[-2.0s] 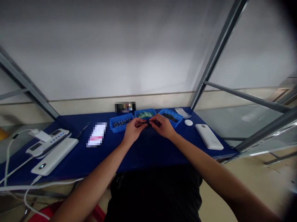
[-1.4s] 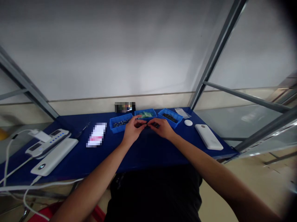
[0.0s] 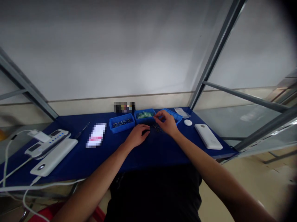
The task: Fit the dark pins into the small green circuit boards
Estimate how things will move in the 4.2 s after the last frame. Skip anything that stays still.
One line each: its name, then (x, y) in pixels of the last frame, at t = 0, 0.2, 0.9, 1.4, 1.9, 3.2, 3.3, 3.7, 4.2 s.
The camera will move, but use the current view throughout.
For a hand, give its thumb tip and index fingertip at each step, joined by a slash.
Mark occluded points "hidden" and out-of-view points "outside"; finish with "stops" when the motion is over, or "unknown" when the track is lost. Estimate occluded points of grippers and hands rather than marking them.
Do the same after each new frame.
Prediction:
left hand: (150, 132)/(152, 130) (149, 131)/(151, 131) (148, 127)/(147, 123) (148, 126)/(149, 121) (147, 125)/(148, 123) (147, 125)/(150, 121) (148, 125)/(150, 121) (146, 127)/(148, 126) (148, 127)/(146, 122)
right hand: (156, 117)/(157, 117) (165, 114)/(165, 114) (151, 128)/(149, 127) (152, 123)/(150, 122) (150, 127)/(149, 126) (151, 124)/(150, 123) (150, 125)/(150, 124) (151, 125)/(148, 123) (152, 127)/(150, 127)

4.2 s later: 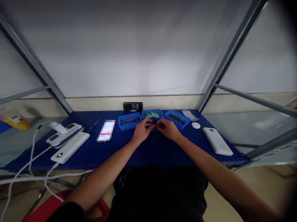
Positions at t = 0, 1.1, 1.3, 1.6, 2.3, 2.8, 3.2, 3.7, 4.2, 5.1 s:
right hand: (158, 126)/(157, 126) (157, 124)/(156, 124) (156, 126)/(155, 126) (156, 125)/(155, 125) (157, 125)/(155, 124) (158, 126)/(155, 119) (158, 125)/(156, 124) (157, 124)/(155, 123) (156, 126)/(155, 126) (156, 123)/(159, 122)

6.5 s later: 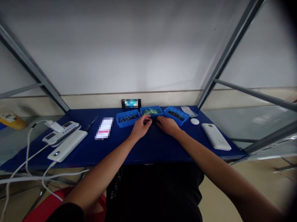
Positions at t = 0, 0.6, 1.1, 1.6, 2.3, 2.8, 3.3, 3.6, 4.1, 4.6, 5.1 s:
left hand: (151, 121)/(151, 117) (150, 122)/(152, 117) (150, 121)/(153, 118) (152, 122)/(149, 120) (153, 122)/(151, 116) (153, 121)/(155, 118) (151, 121)/(151, 120) (153, 122)/(149, 120) (151, 121)/(151, 120) (153, 129)/(156, 128) (153, 124)/(152, 123)
right hand: (157, 123)/(158, 122) (155, 118)/(156, 119) (153, 124)/(152, 124) (156, 120)/(153, 118) (156, 122)/(152, 117) (155, 122)/(154, 121) (155, 121)/(154, 120) (156, 121)/(154, 121) (155, 119)/(158, 118) (156, 117)/(159, 115) (166, 112)/(166, 112)

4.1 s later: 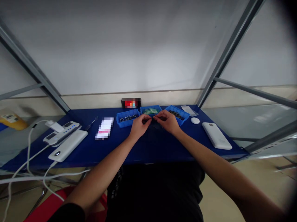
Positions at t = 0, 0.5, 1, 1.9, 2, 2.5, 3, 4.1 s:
left hand: (151, 121)/(152, 119) (154, 129)/(156, 128) (154, 124)/(152, 122) (153, 124)/(153, 114) (154, 125)/(153, 114) (153, 123)/(155, 116) (153, 120)/(153, 114) (153, 121)/(152, 120)
right hand: (156, 118)/(158, 117) (156, 116)/(160, 115) (166, 111)/(167, 111) (157, 121)/(154, 118) (156, 122)/(155, 120) (155, 124)/(157, 122) (157, 120)/(155, 114) (157, 120)/(156, 119)

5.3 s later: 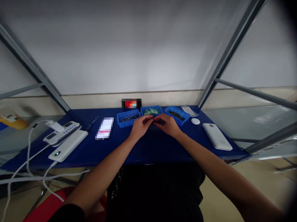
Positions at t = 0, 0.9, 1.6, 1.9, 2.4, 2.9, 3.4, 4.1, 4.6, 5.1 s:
small circuit board with dark pins: (153, 120) (154, 120) (156, 117) (168, 109) hidden hidden hidden hidden hidden hidden
right hand: (155, 123)/(154, 121) (156, 121)/(155, 120) (159, 116)/(158, 117) (169, 110)/(170, 110) (162, 122)/(158, 118) (160, 125)/(160, 120) (160, 122)/(157, 122) (158, 120)/(156, 119) (155, 121)/(155, 120) (160, 118)/(156, 112)

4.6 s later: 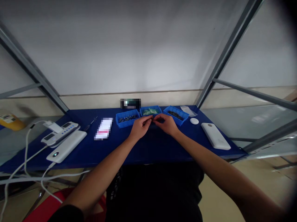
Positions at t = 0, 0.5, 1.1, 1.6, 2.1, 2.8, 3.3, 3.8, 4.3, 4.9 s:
small circuit board with dark pins: (152, 119) (153, 118) (152, 119) (154, 119) (153, 120) (152, 120) (151, 120) (152, 121) (154, 118) (165, 113)
left hand: (151, 121)/(154, 117) (150, 119)/(152, 116) (152, 120)/(155, 117) (152, 121)/(152, 119) (152, 121)/(151, 119) (150, 123)/(155, 118) (150, 120)/(150, 119) (152, 123)/(150, 121) (151, 119)/(150, 114) (151, 124)/(154, 123)
right hand: (154, 121)/(154, 120) (159, 118)/(155, 112) (155, 121)/(155, 120) (156, 119)/(156, 119) (154, 123)/(152, 118) (156, 121)/(154, 120) (155, 121)/(153, 119) (156, 122)/(153, 122) (156, 119)/(160, 117) (166, 113)/(166, 112)

